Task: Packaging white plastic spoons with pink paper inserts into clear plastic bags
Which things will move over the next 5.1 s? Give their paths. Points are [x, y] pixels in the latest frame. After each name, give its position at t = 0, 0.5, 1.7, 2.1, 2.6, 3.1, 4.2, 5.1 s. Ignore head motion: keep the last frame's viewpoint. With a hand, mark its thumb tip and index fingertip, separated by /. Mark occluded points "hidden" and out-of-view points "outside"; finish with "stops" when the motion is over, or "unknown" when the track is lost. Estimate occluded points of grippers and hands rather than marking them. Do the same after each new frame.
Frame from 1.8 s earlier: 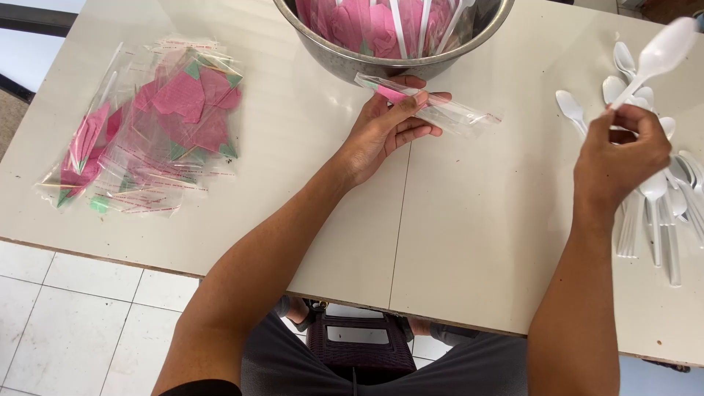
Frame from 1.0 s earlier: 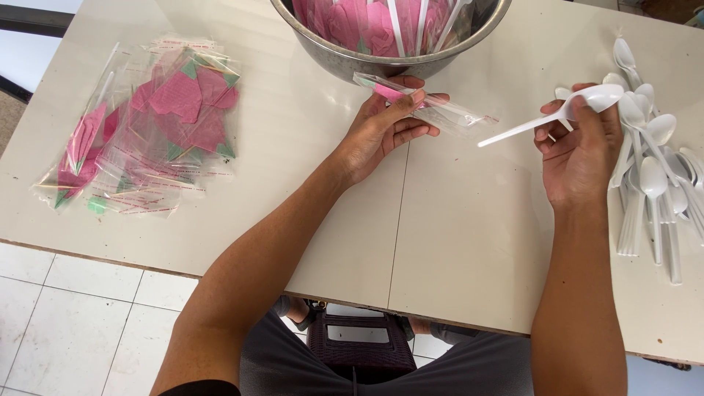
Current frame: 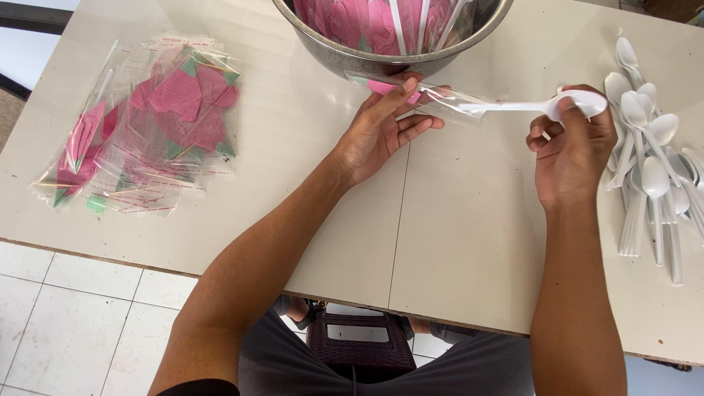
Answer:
white plastic spoon: [535, 107] [457, 115] [424, 110] [423, 101] [421, 101] [432, 116] [413, 33] outside
clear bag with pink paper insert: [419, 96] [426, 100] [427, 102] [428, 95] [429, 95] [432, 103] [408, 30] outside
left hand: [410, 80]/[417, 85] [417, 85]/[426, 95] [418, 86]/[431, 81] [419, 86]/[434, 87] [419, 82]/[430, 89] [436, 106]/[435, 105] [419, 68]/[410, 52] [321, 5]/[312, 3]
right hand: [561, 102]/[565, 100] [488, 115]/[506, 118] [487, 121]/[493, 115] [487, 115]/[505, 126] [481, 126]/[485, 123] [471, 133]/[478, 110] [508, 109]/[481, 113] [501, 114]/[475, 124]

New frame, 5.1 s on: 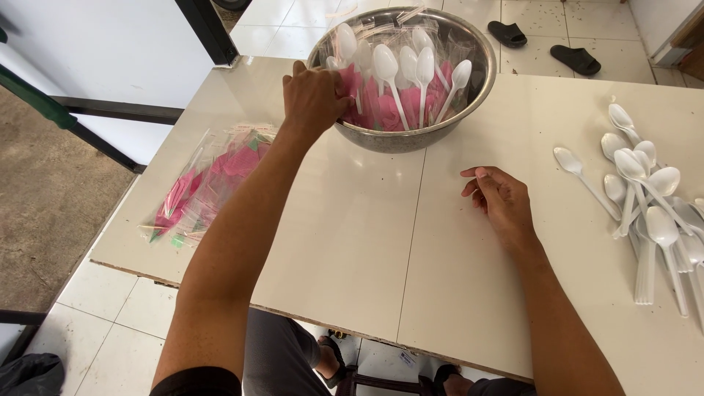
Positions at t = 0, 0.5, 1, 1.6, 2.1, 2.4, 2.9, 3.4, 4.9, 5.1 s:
clear bag with pink paper insert: [229, 172] [229, 172] [229, 172] [231, 175] [233, 179] [233, 180] [363, 207] [451, 162] [432, 178] [438, 171]
left hand: [344, 100]/[337, 100] [410, 102]/[393, 48] [423, 121]/[414, 59] [303, 120]/[289, 92] [244, 182]/[228, 168] [239, 180]/[229, 162] [350, 217]/[367, 190] [417, 163]/[409, 135] [442, 169]/[451, 156] [431, 159]/[443, 159]
right hand: [479, 169]/[462, 178] [476, 175]/[463, 179] [472, 178]/[461, 181] [474, 180]/[465, 178] [471, 184]/[463, 180] [471, 184]/[463, 179] [452, 191]/[439, 173] [467, 187]/[469, 173] [430, 193]/[435, 173] [444, 182]/[474, 163]

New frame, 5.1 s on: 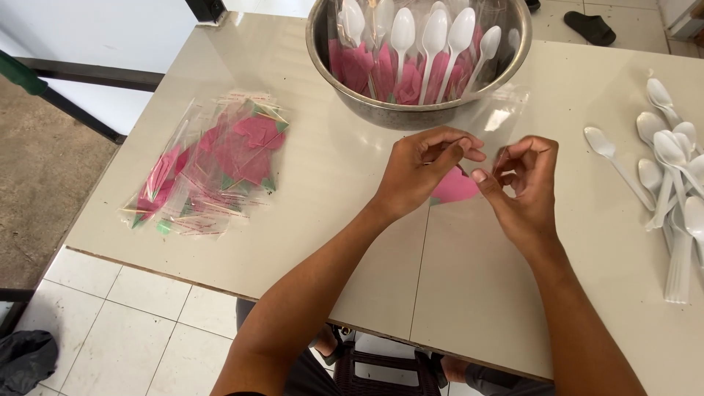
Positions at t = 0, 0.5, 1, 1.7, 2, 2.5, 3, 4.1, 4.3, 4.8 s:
clear bag with pink paper insert: [473, 157] [454, 180] [450, 186] [483, 147] [488, 147] [495, 137] [516, 116] [472, 142] [475, 146] [471, 131]
left hand: [465, 142]/[479, 143] [463, 154]/[466, 147] [462, 167]/[462, 161] [430, 164]/[434, 154] [434, 146]/[438, 139] [427, 152]/[430, 162] [474, 162]/[482, 119] [464, 147]/[463, 104] [473, 165]/[467, 111] [461, 138]/[454, 107]
right hand: [476, 169]/[512, 148] [455, 195]/[454, 191] [487, 161]/[485, 148] [521, 153]/[524, 146] [517, 156]/[513, 153] [524, 155]/[513, 144] [529, 163]/[524, 134] [523, 172]/[504, 162] [529, 172]/[511, 164] [609, 186]/[529, 164]

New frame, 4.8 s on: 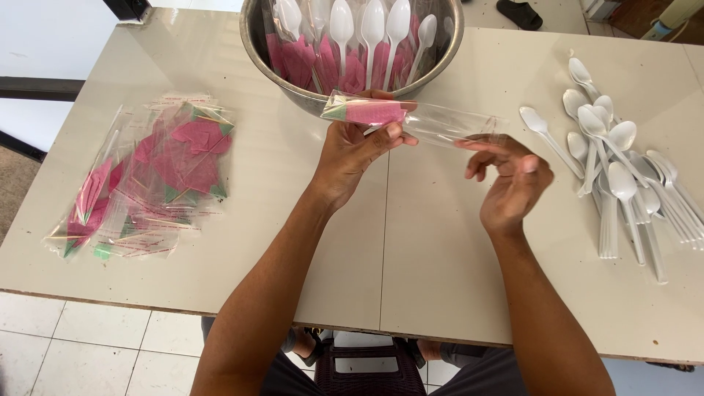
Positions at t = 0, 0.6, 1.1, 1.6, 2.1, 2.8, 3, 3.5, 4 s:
white plastic spoon: [551, 143] [549, 145] [554, 110] [518, 136] [518, 134] [464, 132] [455, 130] [437, 132] [417, 131]
clear bag with pink paper insert: [411, 119] [414, 121] [411, 120] [416, 134] [408, 126] [417, 130] [416, 130] [412, 131] [405, 132]
left hand: [401, 126]/[394, 95] [390, 123]/[400, 102] [390, 125]/[395, 104] [408, 144]/[410, 117] [400, 141]/[393, 104] [408, 154]/[400, 102] [406, 152]/[401, 99] [405, 146]/[405, 98] [387, 155]/[404, 101]
right hand: [539, 160]/[469, 145] [555, 157]/[556, 152] [529, 126]/[596, 85] [540, 112]/[525, 125] [594, 106]/[560, 125] [536, 114]/[508, 118] [516, 122]/[502, 117] [501, 126]/[490, 132] [475, 141]/[465, 143]

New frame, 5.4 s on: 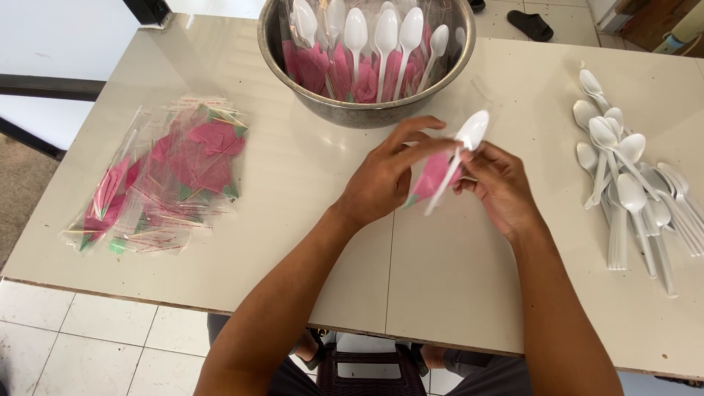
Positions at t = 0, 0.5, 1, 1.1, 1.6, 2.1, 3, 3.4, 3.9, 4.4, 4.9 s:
white plastic spoon: [456, 161] [437, 127] [340, 55] stops
clear bag with pink paper insert: [451, 154] [433, 118] [331, 54] stops
clear bag with pink paper insert: [201, 142] [201, 142] [201, 149] [201, 150] [201, 155] [367, 197] [439, 156] [411, 176] [423, 159] [421, 130] [407, 180]
left hand: [408, 155]/[456, 141] [421, 141]/[424, 140] [292, 29]/outside [252, 35]/[242, 22] [196, 145]/[190, 134] [353, 173]/[370, 165] [429, 116]/[427, 109] [423, 136]/[416, 128] [438, 155]/[431, 127] [401, 132]/[410, 136] [419, 145]/[418, 140]
right hand: [463, 154]/[457, 159] [494, 135]/[459, 139] [492, 139]/[460, 153] [487, 143]/[459, 155] [468, 159]/[453, 160] [425, 194]/[423, 147] [438, 188]/[438, 183] [421, 190]/[415, 175] [426, 177]/[428, 142] [414, 194]/[414, 165] [454, 153]/[455, 146]

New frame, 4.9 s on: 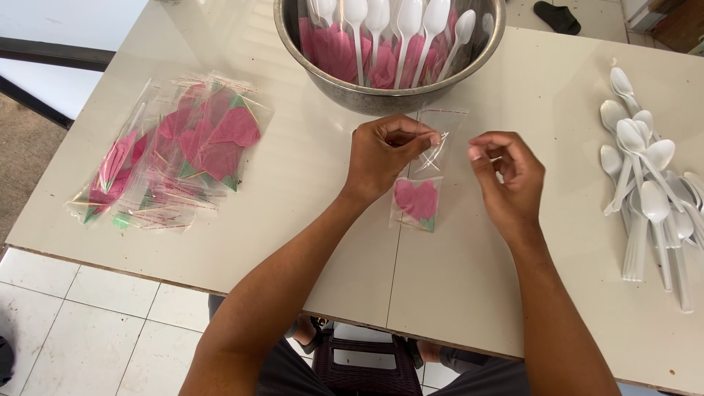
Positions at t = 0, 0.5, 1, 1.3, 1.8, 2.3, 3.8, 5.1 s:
clear bag with pink paper insert: [424, 174] [426, 187] [450, 147] [507, 110] [441, 114] [434, 119] [436, 124] [443, 121]
white plastic spoon: hidden hidden hidden hidden hidden hidden outside [506, 133]
left hand: [437, 138]/[435, 132] [436, 162]/[441, 153] [421, 150]/[427, 139] [399, 110]/[409, 107] [441, 132]/[439, 96] [429, 118]/[427, 95] [421, 122]/[425, 106] [420, 131]/[427, 96]
right hand: [473, 148]/[474, 140] [441, 159]/[446, 151] [484, 147]/[485, 142] [545, 124]/[540, 127] [464, 162]/[449, 142] [479, 152]/[465, 141] outside [546, 138]/[559, 151]

